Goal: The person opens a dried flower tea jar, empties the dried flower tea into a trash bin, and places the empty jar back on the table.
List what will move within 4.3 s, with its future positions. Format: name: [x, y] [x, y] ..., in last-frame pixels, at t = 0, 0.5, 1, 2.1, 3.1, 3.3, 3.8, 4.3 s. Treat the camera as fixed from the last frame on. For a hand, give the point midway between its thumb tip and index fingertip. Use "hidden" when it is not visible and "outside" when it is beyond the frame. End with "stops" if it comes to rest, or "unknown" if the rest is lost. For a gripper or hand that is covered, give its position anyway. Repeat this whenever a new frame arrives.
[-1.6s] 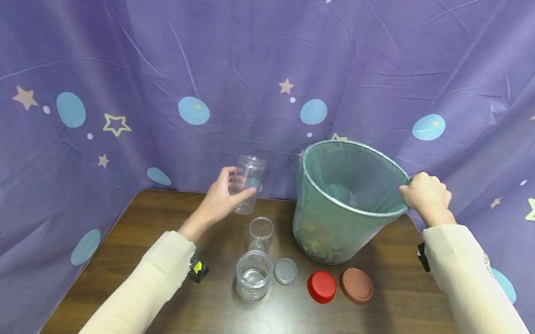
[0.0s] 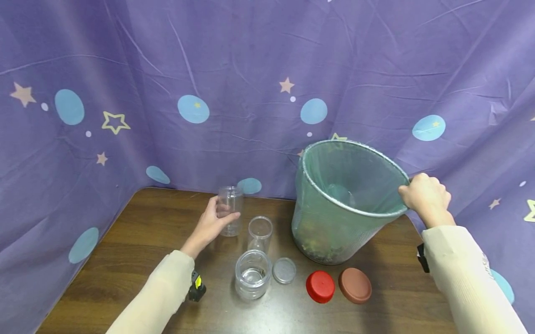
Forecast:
clear plastic tea jar: [230, 212] [230, 221] [228, 224] [225, 230] [225, 240] stops
left hand: [225, 205] [225, 215] [223, 217] [220, 224] [222, 237] [222, 239] stops

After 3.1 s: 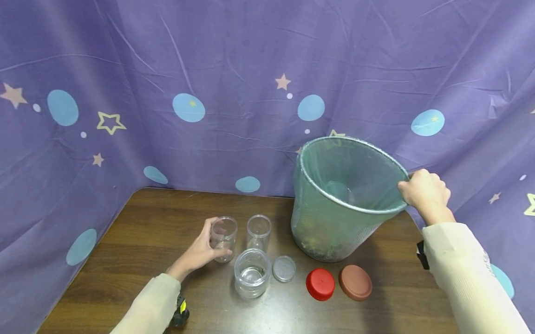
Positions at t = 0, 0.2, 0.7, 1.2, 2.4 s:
right hand: [403, 187] [403, 187] [403, 187] [401, 185] [395, 180]

